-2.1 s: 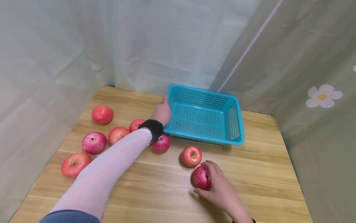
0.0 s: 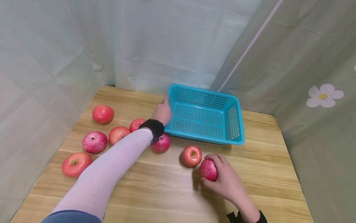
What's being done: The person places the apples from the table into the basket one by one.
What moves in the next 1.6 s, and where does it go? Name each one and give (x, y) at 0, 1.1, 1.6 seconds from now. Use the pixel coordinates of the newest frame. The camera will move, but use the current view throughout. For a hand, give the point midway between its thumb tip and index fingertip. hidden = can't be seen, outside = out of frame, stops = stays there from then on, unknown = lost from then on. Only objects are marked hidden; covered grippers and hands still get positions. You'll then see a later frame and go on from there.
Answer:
dark pink speckled apple: (210, 170) (217, 127) (216, 119)
right hand: (198, 169) (206, 126) (206, 119)

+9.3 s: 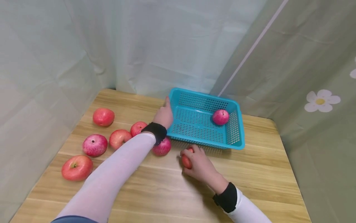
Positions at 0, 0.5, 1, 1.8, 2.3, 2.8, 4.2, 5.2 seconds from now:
small orange-red apple: (190, 159) (189, 159) (189, 159) (190, 159) (191, 159) (201, 149) (218, 133) (219, 133)
right hand: (176, 163) (176, 163) (175, 162) (176, 161) (177, 162) (188, 151) (206, 134) (206, 135)

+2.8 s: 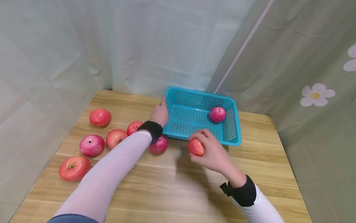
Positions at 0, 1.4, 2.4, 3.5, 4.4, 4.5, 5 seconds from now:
small orange-red apple: (197, 147) (215, 131) (216, 131) (219, 133) stops
right hand: (184, 149) (203, 132) (203, 133) (228, 115) stops

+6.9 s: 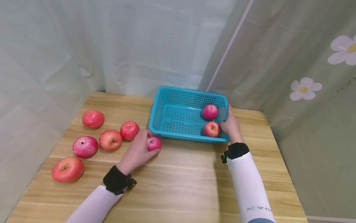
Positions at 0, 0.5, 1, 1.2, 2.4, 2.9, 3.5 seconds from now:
dark pink speckled apple: (153, 144) (149, 147) (149, 147) (150, 147) (168, 150) (186, 124) (194, 116)
left hand: (149, 144) (150, 148) (151, 150) (151, 149) (172, 155) (187, 129) (195, 114)

